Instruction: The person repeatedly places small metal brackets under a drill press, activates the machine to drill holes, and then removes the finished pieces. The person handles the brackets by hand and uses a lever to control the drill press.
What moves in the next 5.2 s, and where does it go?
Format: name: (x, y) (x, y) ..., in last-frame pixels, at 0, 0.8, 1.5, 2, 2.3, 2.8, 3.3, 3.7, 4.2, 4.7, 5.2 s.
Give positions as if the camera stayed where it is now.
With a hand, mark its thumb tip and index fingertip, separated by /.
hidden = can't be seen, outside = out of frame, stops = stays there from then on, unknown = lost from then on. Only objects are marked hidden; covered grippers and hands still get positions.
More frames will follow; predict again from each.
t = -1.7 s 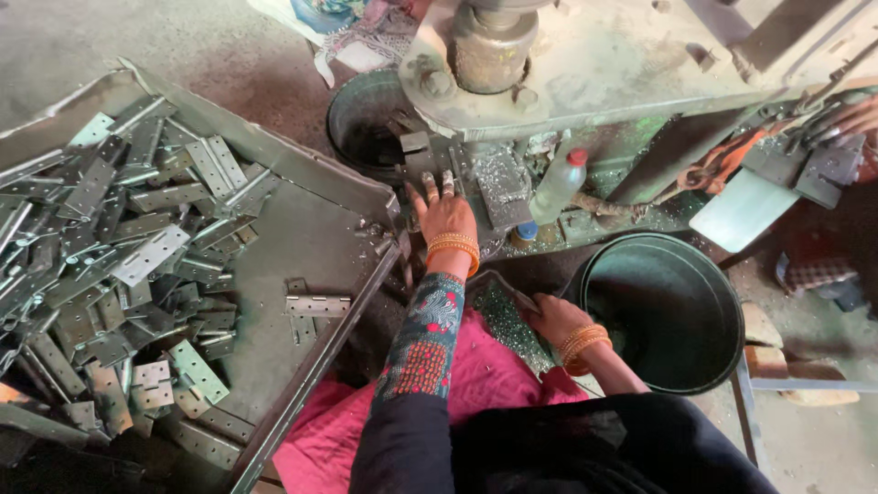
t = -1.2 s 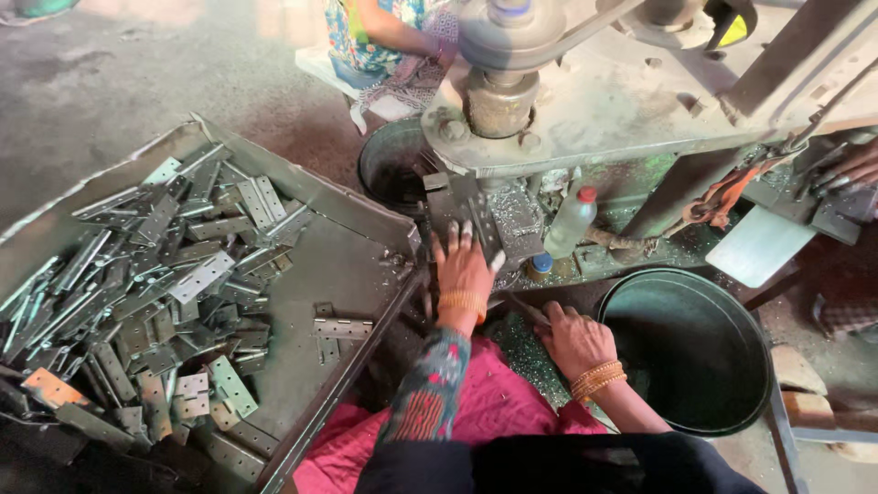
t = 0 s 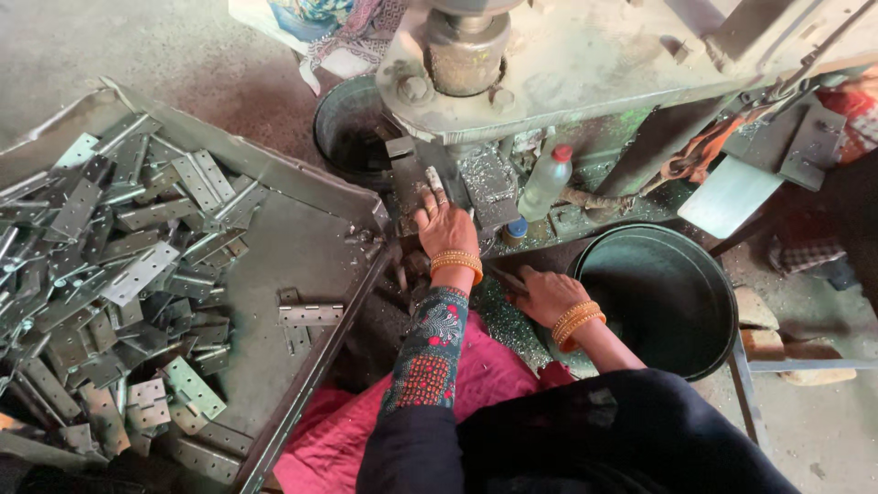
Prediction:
metal press lever: (510, 283) (515, 290) (519, 291) (502, 279) (536, 291) (524, 290) (515, 289) (520, 301) (515, 282) (513, 277) (519, 305)
opened steel hinge bracket: (311, 314) (311, 314) (311, 314) (304, 292) (376, 264) (457, 231) (438, 214) (440, 186) (433, 162) (426, 156) (428, 156)
dark perforated hinge leaf: (436, 181) (437, 167) (421, 154) (436, 161) (436, 161) (436, 161) (436, 161) hidden hidden hidden hidden
left hand: (466, 212)/(452, 211) (454, 206)/(448, 197) (440, 192)/(435, 180) (309, 306)/(296, 289) (381, 271)/(371, 249) (465, 238)/(453, 233) (464, 237)/(448, 225) (466, 217)/(455, 216) (452, 209)/(452, 210) (448, 200)/(442, 191) (448, 188)/(443, 175)
right hand: (508, 299)/(528, 281) (516, 312)/(530, 307) (517, 306)/(533, 304) (500, 285)/(519, 265) (416, 308)/(410, 260) (480, 250)/(468, 240) (522, 304)/(539, 287) (521, 316)/(539, 307) (520, 305)/(537, 301) (516, 303)/(536, 300) (516, 310)/(532, 309)

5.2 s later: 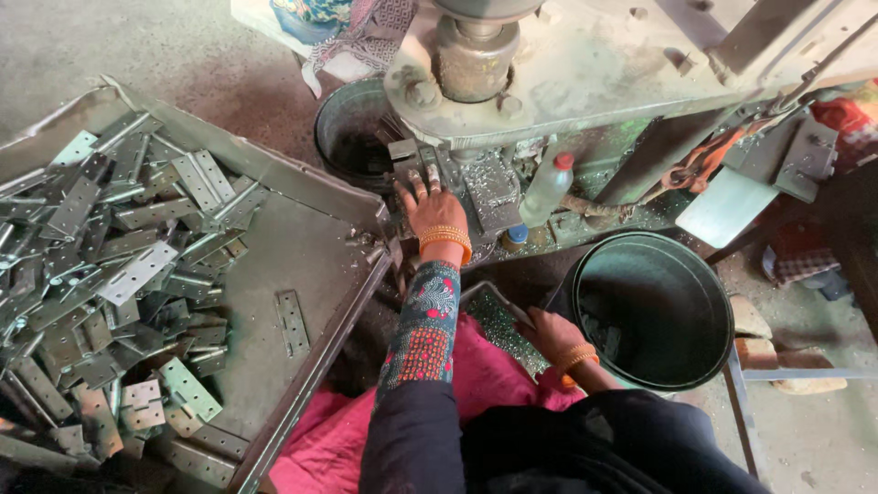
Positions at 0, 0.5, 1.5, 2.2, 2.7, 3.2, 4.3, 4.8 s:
metal press lever: (517, 312) (516, 290) (514, 299) (520, 305) (524, 299) (525, 299) (507, 298) (515, 296)
folded steel hinge bracket: (292, 324) (292, 324) (292, 324) (292, 324) (292, 324) (306, 290) (447, 230) (441, 188)
left hand: (450, 194)/(445, 181) (462, 250)/(468, 235) (464, 219)/(455, 211) (462, 214)/(452, 192) (444, 224)/(442, 206) (318, 279)/(298, 271) (458, 237)/(444, 223) (468, 214)/(447, 203)
right hand: (514, 316)/(529, 316) (520, 268)/(539, 257) (517, 318)/(533, 313) (516, 313)/(530, 311) (520, 311)/(534, 304) (481, 302)/(494, 274) (515, 308)/(527, 283) (513, 314)/(531, 304)

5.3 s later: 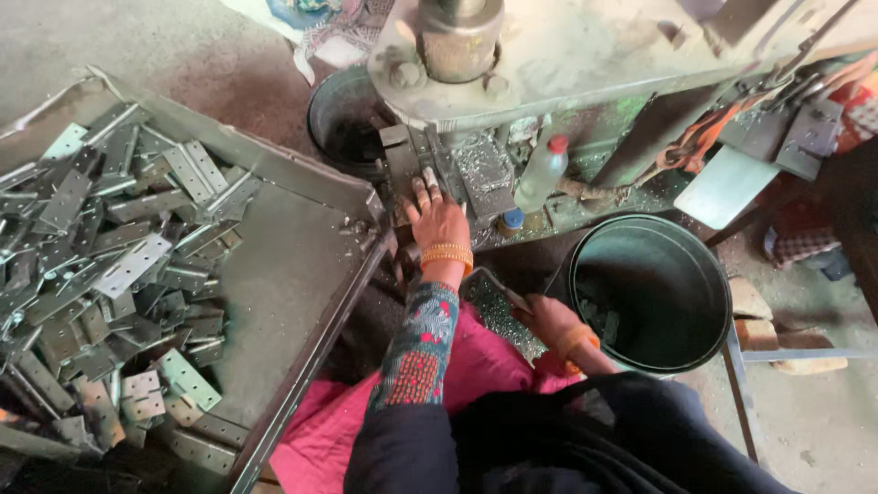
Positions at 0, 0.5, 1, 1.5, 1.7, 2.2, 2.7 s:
metal press lever: (513, 296) (519, 295) (516, 282) (513, 275) (516, 273) (512, 271) (505, 265)
folded steel hinge bracket: (427, 167) (432, 161) (429, 146) hidden hidden hidden hidden
left hand: (462, 201)/(443, 187) (452, 195)/(446, 182) (450, 184)/(441, 175) (494, 214)/(472, 192) (480, 235)/(481, 207) (472, 227)/(468, 212) (465, 219)/(455, 220)
right hand: (513, 299)/(531, 296) (515, 303)/(532, 300) (513, 296)/(531, 279) (517, 256)/(532, 246) (520, 250)/(534, 243) (520, 249)/(534, 243) (512, 259)/(534, 252)

